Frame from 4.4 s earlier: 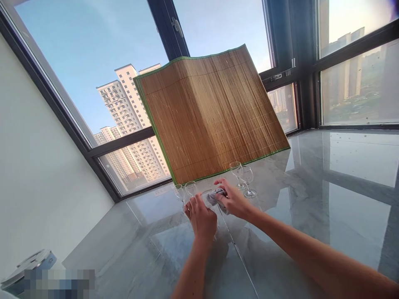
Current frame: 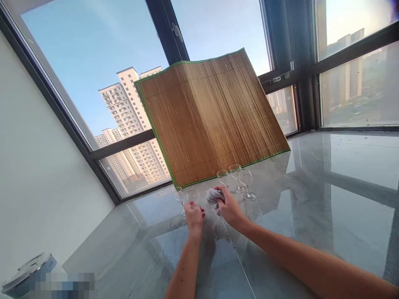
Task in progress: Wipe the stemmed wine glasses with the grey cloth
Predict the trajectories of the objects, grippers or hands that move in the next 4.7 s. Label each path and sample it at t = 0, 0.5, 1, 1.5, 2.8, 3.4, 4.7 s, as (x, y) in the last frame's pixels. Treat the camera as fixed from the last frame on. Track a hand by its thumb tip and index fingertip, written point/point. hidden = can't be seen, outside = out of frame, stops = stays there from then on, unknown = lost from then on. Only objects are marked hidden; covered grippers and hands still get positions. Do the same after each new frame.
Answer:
grey cloth: (214, 197) (210, 197) (217, 194) (215, 203) (217, 203) (242, 164) (212, 205)
slim stemmed wine glass: (193, 198) (205, 201) (204, 199) (206, 203) (190, 199) (231, 191) (234, 185)
left hand: (199, 206)/(194, 203) (205, 211)/(207, 200) (201, 209)/(200, 197) (202, 213)/(204, 198) (196, 204)/(197, 196) (233, 206)/(228, 196) (182, 205)/(177, 201)
right hand: (218, 200)/(214, 191) (218, 199)/(207, 197) (224, 197)/(215, 187) (220, 205)/(212, 188) (218, 203)/(216, 190) (243, 167)/(251, 151) (218, 209)/(206, 191)

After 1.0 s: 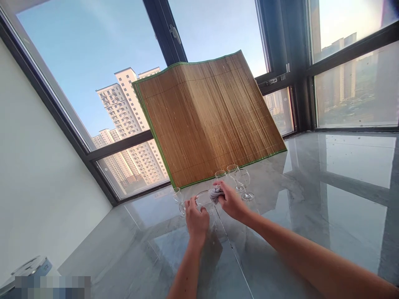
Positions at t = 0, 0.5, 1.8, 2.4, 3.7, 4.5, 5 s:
grey cloth: (215, 194) (214, 204) (215, 203) (240, 165) (211, 206) (211, 200) (214, 198)
slim stemmed wine glass: (203, 199) (205, 204) (188, 200) (229, 192) (232, 186) stops
slim stemmed wine glass: (179, 201) (179, 201) (179, 201) (179, 201) (179, 202) (202, 205) (202, 202)
left hand: (200, 209)/(199, 198) (200, 214)/(202, 198) (195, 204)/(195, 197) (232, 207)/(226, 197) (181, 206)/(176, 202) (201, 214)/(206, 206) (198, 209)/(198, 202)
right hand: (222, 198)/(213, 188) (218, 205)/(210, 189) (217, 204)/(214, 191) (241, 168)/(249, 151) (216, 210)/(205, 192) (218, 203)/(208, 184) (218, 201)/(212, 183)

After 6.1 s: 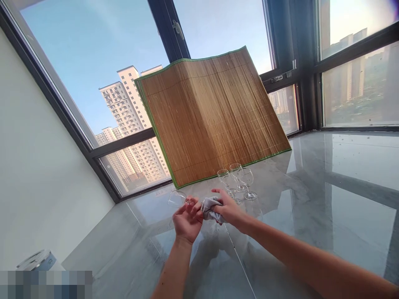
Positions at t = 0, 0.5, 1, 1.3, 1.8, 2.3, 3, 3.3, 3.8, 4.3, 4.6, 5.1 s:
grey cloth: (212, 208) (246, 159) (268, 163) (264, 167) (262, 167) stops
slim stemmed wine glass: (183, 200) (215, 207) (243, 196) (243, 200) (242, 203) (242, 202) (237, 199) (234, 197) (227, 197) (210, 192) (193, 194) (184, 199)
left hand: (189, 203)/(188, 202) (223, 216)/(219, 209) (257, 212)/(250, 200) (247, 219)/(243, 201) (227, 202)/(228, 199) (252, 221)/(242, 201) (246, 212)/(243, 203) (242, 212)/(242, 201) (234, 211)/(234, 200) (220, 210)/(219, 200) (203, 210)/(203, 201) (192, 217)/(193, 207)
right hand: (212, 207)/(211, 191) (248, 164)/(256, 150) (267, 167)/(272, 157) (264, 171)/(267, 161) (264, 171)/(266, 161) (263, 172)/(265, 162) (262, 172)/(264, 162) stops

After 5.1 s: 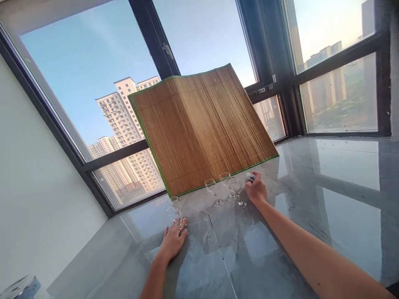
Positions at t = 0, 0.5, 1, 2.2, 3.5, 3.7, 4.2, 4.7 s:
grey cloth: (250, 178) (253, 183) (255, 189) stops
slim stemmed wine glass: (213, 192) (213, 192) (213, 192) (213, 192) (209, 195) (204, 198) (196, 205) (181, 210)
slim stemmed wine glass: (225, 194) (225, 194) (225, 194) (225, 194) (215, 194) (209, 197) (199, 205) (184, 213)
slim stemmed wine glass: (227, 184) (227, 184) (227, 184) (227, 184) (215, 186) (209, 189) (200, 196) (183, 202)
right hand: (251, 182)/(252, 174) (252, 171)/(261, 164) (212, 211)/(215, 206) (216, 204)/(224, 197) (215, 203)/(216, 206) (212, 207)/(211, 209) (205, 216)/(203, 218) (190, 224)/(189, 227)

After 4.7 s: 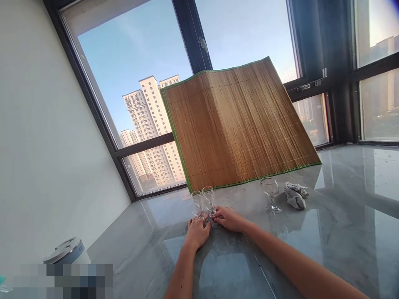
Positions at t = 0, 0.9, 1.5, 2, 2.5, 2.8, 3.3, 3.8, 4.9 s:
grey cloth: (295, 195) (295, 195) (295, 195) (295, 195) (295, 195) (295, 195) (295, 195) (294, 190) (263, 195)
wide stemmed wine glass: (271, 194) (271, 194) (271, 194) (267, 191) (263, 192) (241, 215) (224, 231) (219, 223) (247, 201)
left hand: (209, 223)/(209, 214) (205, 227)/(207, 215) (203, 227)/(206, 218) (198, 216)/(199, 221) (200, 219)/(200, 225) (193, 233)/(193, 232) (221, 255)/(214, 228) (229, 247)/(222, 229) (248, 215)/(250, 217)
right hand: (215, 220)/(213, 222) (218, 224)/(216, 224) (231, 199)/(234, 206) (257, 180)/(265, 168) (257, 182)/(259, 171) (235, 203)/(234, 187) (225, 211)/(222, 195) (282, 198)/(274, 180) (263, 192)/(264, 179)

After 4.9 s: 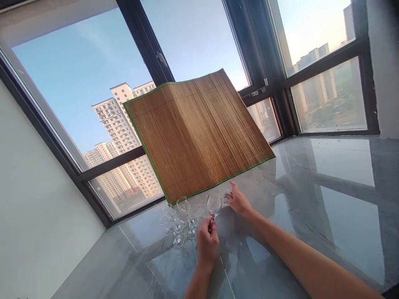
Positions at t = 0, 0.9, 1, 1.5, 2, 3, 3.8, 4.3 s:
grey cloth: (229, 198) (221, 193) (219, 199) (219, 206) (221, 211) (221, 210) (206, 217) (207, 218)
wide stemmed wine glass: (214, 207) (216, 208) (216, 209) (214, 211) (220, 214) (207, 205) (196, 213) hidden
left hand: (214, 221)/(217, 223) (215, 222)/(218, 225) (214, 222)/(218, 225) (212, 223)/(216, 227) (217, 226)/(221, 224) (210, 219)/(212, 218) (203, 218)/(202, 212) unknown
right hand: (229, 194)/(229, 182) (225, 193)/(220, 181) (222, 195)/(218, 185) (221, 198)/(213, 195) (219, 192)/(214, 196) (226, 195)/(221, 200) (205, 220)/(203, 208) (203, 227)/(201, 211)

